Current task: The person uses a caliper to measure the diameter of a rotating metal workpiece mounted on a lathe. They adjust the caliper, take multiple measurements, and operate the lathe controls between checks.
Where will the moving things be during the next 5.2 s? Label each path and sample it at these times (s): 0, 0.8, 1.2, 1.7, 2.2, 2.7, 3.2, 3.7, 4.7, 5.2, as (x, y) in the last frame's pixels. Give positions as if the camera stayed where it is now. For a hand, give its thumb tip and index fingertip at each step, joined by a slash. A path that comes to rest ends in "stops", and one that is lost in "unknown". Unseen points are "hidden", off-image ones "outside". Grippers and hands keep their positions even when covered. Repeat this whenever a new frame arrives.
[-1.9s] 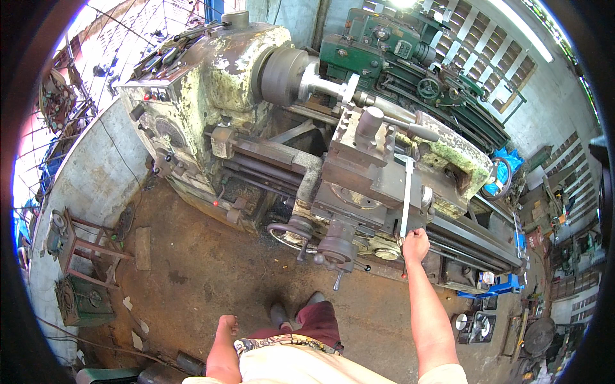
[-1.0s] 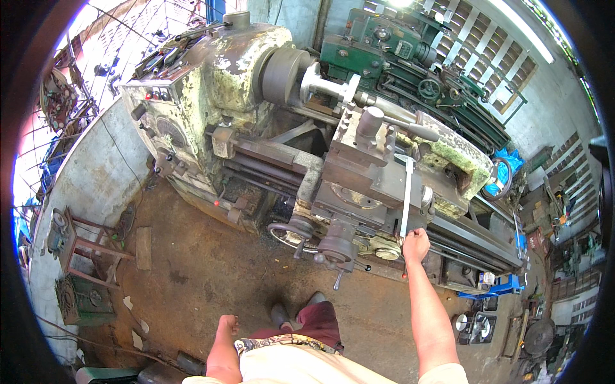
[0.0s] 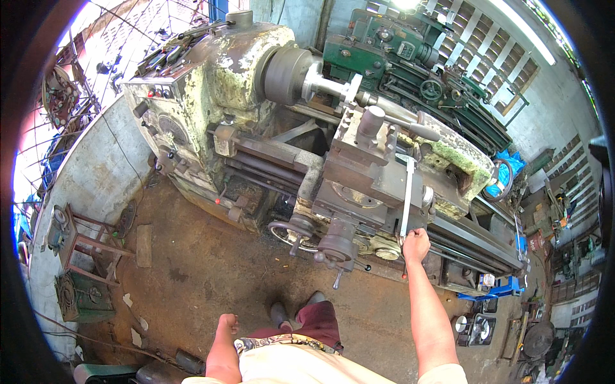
lathe feed lever with knob: (412, 235) (412, 235) (412, 234) (411, 234) (412, 235) (411, 235) (411, 234) (411, 234) (406, 249) (403, 250)
left hand: (235, 317)/(238, 319) (239, 320)/(239, 325) (245, 314)/(244, 320) (244, 316)/(245, 322) (238, 314)/(238, 319) (238, 315)/(237, 318) (235, 316)/(238, 318) (234, 315)/(237, 316) (235, 319)/(237, 321) (254, 254)/(251, 254)
right hand: (412, 231)/(414, 232) (412, 232)/(414, 233) (413, 232)/(414, 233) (413, 233)/(415, 234) (412, 232)/(414, 233) (412, 233)/(414, 234) (412, 233)/(414, 234) (411, 231)/(413, 233) (416, 249)/(414, 251) (364, 278)/(361, 279)

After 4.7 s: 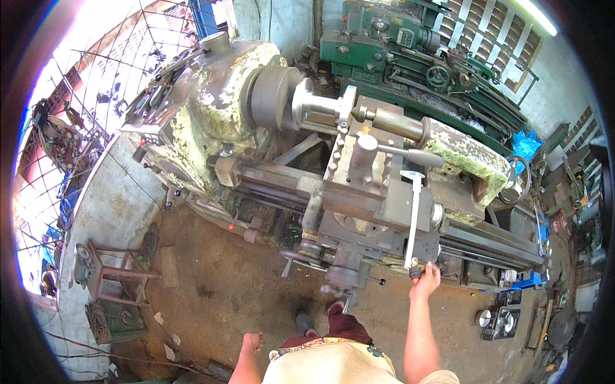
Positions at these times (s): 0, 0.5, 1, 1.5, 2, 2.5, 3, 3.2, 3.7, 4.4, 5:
spoked carriage handwheel: (304, 261) (304, 261) (303, 262) (300, 262) (299, 263) (308, 263) (305, 264) (301, 266) (278, 269) (286, 269) (350, 238)
left hand: (259, 335)/(262, 336) (270, 280)/(267, 279) (300, 260)/(282, 259) (295, 258)/(284, 257) (296, 258)/(283, 259) (290, 255)/(289, 260) (282, 266)/(281, 273) (291, 274)/(290, 278) (291, 285)/(289, 285) (279, 290)/(284, 292) (396, 246)/(377, 241)
right hand: (430, 264)/(428, 265) (382, 287)/(379, 288) (380, 284)/(376, 284) (380, 288)/(374, 289) (386, 291)/(382, 295) (396, 315)/(394, 318) (409, 320)/(407, 322) (407, 319)/(406, 323) (419, 282)/(429, 280) (409, 286)/(407, 288) (421, 287)/(419, 288)

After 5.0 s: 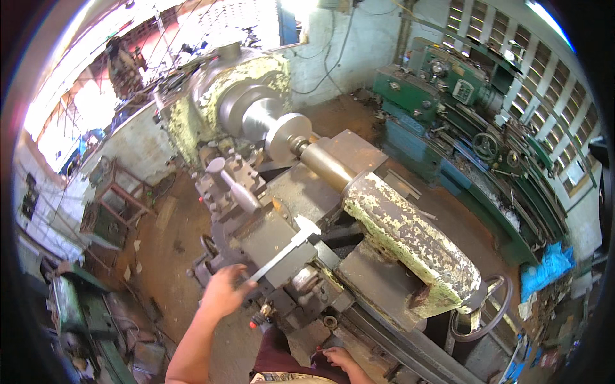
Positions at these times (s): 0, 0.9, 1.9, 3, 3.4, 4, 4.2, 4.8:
steel vernier caliper: (276, 259) (351, 90) (290, 100) (288, 129) (296, 127) stops
left hand: (251, 285)/(241, 270) (286, 125)/(279, 121) (271, 133)/(267, 128) (254, 153)/(251, 151) stops
right hand: (322, 352)/(325, 353) (332, 56)/(319, 77) (320, 99)/(316, 88) (328, 113)/(323, 106) (324, 117)/(317, 109) (321, 119)/(317, 112) stops

